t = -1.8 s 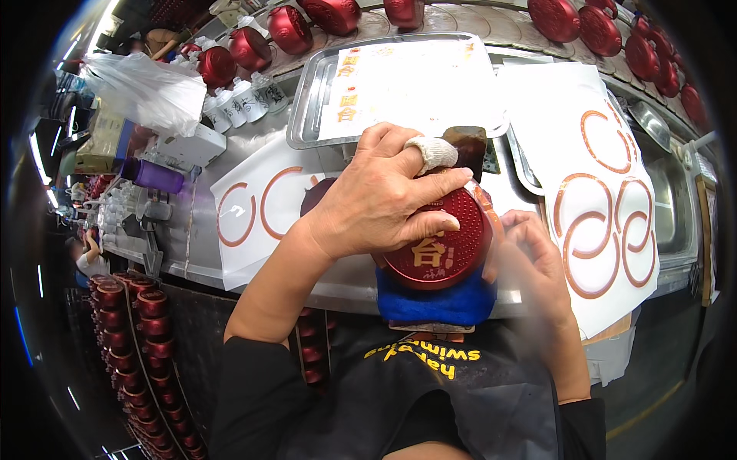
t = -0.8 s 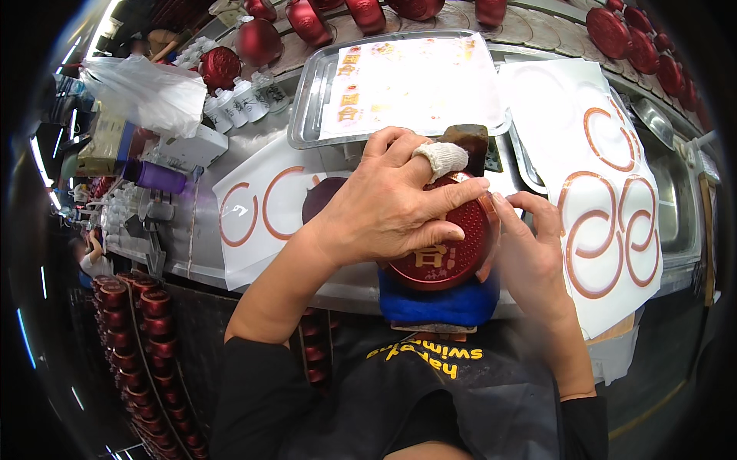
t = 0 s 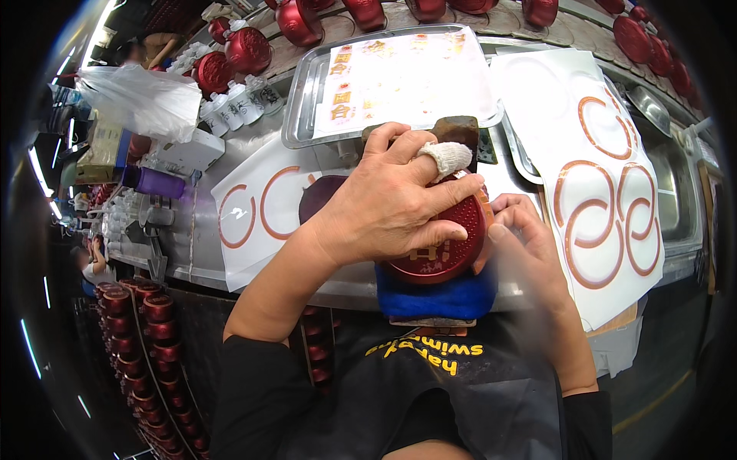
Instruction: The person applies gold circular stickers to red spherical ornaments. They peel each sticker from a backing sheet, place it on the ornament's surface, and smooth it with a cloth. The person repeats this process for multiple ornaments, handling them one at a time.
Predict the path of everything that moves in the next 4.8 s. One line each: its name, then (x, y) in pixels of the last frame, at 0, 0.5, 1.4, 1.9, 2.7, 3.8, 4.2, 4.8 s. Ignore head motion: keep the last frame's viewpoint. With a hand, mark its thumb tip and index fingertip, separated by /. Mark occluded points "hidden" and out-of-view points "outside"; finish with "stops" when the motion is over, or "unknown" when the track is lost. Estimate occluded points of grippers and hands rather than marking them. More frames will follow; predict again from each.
gold ring sticker: (488, 219) (487, 228) (484, 214) (485, 218) (485, 220) (478, 200) stops
left hand: (465, 233)/(477, 180) (470, 240)/(483, 192) (474, 287)/(459, 261) (438, 278)/(440, 278) (393, 275)/(391, 273) (399, 258)/(387, 257) (398, 252)/(383, 249) (403, 253)/(365, 216)
right hand: (490, 233)/(491, 237) (485, 262)/(486, 261) (504, 257)/(487, 216) (493, 275)/(470, 245) (487, 286)/(456, 263) (480, 294)/(440, 268) stops

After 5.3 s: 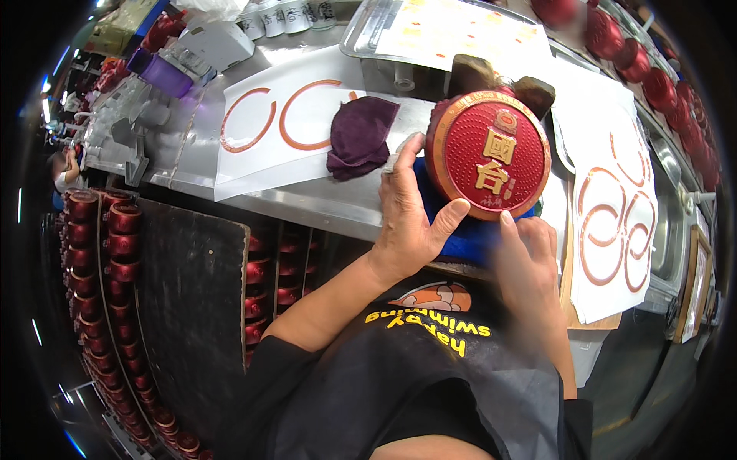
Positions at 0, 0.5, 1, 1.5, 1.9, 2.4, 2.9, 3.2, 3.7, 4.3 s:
green squeegee card: hidden hidden hidden hidden hidden hidden (569, 226) (586, 230) (563, 157) (530, 214)
left hand: (468, 206)/(413, 137) (484, 276)/(474, 203) (463, 220)/(433, 119) (463, 205)/(430, 127) (457, 196)/(433, 126) (465, 200)/(430, 127) (503, 162)/(508, 98) (524, 237)/(547, 198) (460, 229)/(453, 167) (467, 218)/(417, 120)
right hand: (509, 253)/(501, 211) (511, 254)/(503, 211) (512, 257)/(503, 211) (512, 252)/(507, 205) (514, 251)/(509, 206) (515, 252)/(508, 207) (556, 240)/(578, 195) (592, 225)/(603, 211) (566, 147)/(565, 139) (520, 216)/(528, 203)

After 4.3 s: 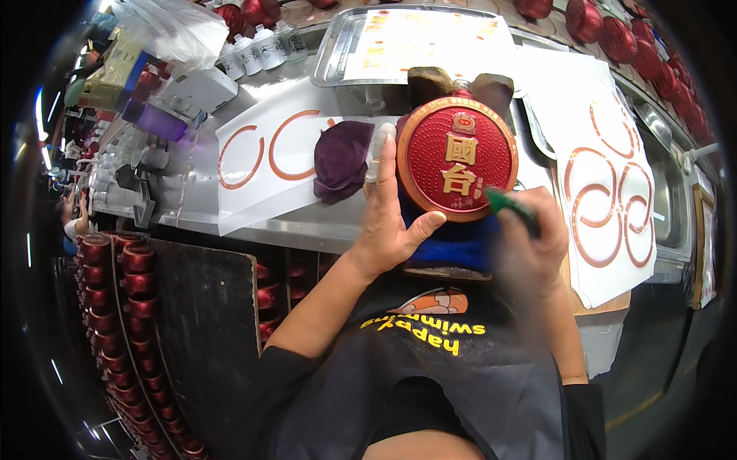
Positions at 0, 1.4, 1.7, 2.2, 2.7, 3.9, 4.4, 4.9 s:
green squeegee card: (510, 208) (531, 189) (532, 192) (538, 204) (540, 197) (528, 193) (523, 192) (549, 206)
purple cloth: (342, 160) (342, 160) (342, 160) (342, 160) (342, 160) (404, 173) (430, 199) (416, 216)
left hand: (446, 222)/(385, 137) (429, 204)/(400, 147) (430, 217)/(396, 151) (500, 177)/(504, 112) (384, 183)/(375, 141) (405, 188)/(396, 145) (430, 224)/(442, 211) (460, 243)/(488, 225)
right hand: (499, 212)/(505, 198) (527, 189)/(531, 176) (522, 192)/(530, 185) (523, 205)/(531, 194) (540, 196)/(539, 188) (524, 189)/(525, 182) (520, 184)/(520, 175) (552, 199)/(547, 192)

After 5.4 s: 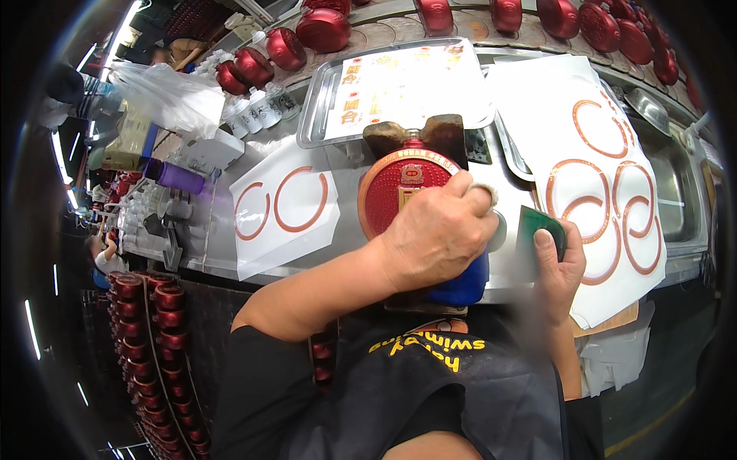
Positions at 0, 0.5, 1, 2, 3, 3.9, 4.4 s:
green squeegee card: (540, 235) (526, 230) (524, 228) (518, 243) (507, 237) (499, 233) (406, 242)
purple cloth: (395, 235) (401, 208) (401, 210) (448, 231) (433, 202) (392, 221) (385, 233)
left hand: (478, 229)/(480, 223) (401, 189)/(413, 169) (394, 211)/(405, 186) (424, 266)/(437, 241) (415, 234)/(425, 218) (375, 237)/(378, 222) (368, 246)/(359, 225)
right hand: (541, 233)/(539, 226) (524, 227)/(525, 220) (523, 222)/(523, 213) (515, 233)/(518, 223) (501, 228)/(506, 219) (489, 226)/(495, 217) (412, 243)/(402, 235)

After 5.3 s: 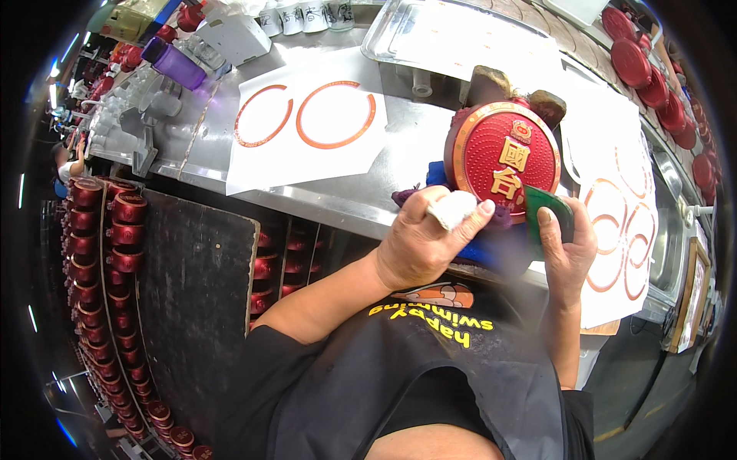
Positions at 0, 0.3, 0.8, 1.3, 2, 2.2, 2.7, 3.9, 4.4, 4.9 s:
red round bottle with gold lettering: (504, 160) (504, 160) (504, 160) (504, 160) (516, 176) (510, 182) (150, 301) hidden hidden hidden
green squeegee card: (547, 216) (552, 216) (584, 225) (593, 237) (605, 221) (609, 219) (544, 141) hidden hidden hidden
purple cloth: (449, 208) (468, 151) (479, 110) (459, 169) (419, 171) (410, 171) (383, 173) stops
plain red round bottle: hidden hidden hidden hidden hidden hidden hidden outside outside (538, 8)
left hand: (461, 222)/(489, 206) (457, 150)/(475, 130) (551, 165)/(551, 163) (441, 167)/(462, 148) (559, 139)/(540, 111) (545, 134)/(524, 113) (123, 299)/(126, 292) (110, 295)/(108, 306) (75, 177)/(67, 164) (586, 100)/outside
right hand: (541, 209)/(548, 202) (546, 215)/(553, 209) (579, 222)/(582, 219) (595, 230)/(598, 225) (619, 214)/(620, 202) (624, 203)/(625, 190) (555, 115)/(551, 96) outside outside outside

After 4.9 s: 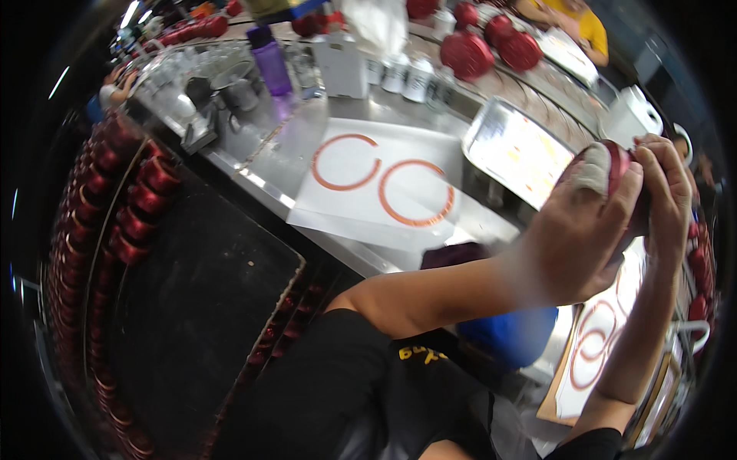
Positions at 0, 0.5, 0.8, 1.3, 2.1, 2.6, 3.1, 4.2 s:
plain red round bottle: (616, 190) (537, 278) (539, 279) (542, 281) (542, 280) (545, 281) (547, 279) (538, 279)
gold character sticker: hidden hidden hidden (594, 187) (619, 262) (546, 286) (549, 285) (602, 270)
left hand: (618, 260)/(631, 158) (533, 248)/(534, 228) (538, 269)/(531, 229) (534, 278)/(529, 234) (540, 261)/(528, 228) (534, 299)/(535, 231) (533, 297)/(531, 232) (536, 259)/(522, 227)
right hand: (645, 151)/(640, 157) (558, 289)/(572, 264) (606, 211)/(601, 200) (599, 197)/(601, 197) (629, 277)/(634, 278) (566, 274)/(571, 272) (566, 268)/(576, 265) (622, 258)/(624, 260)

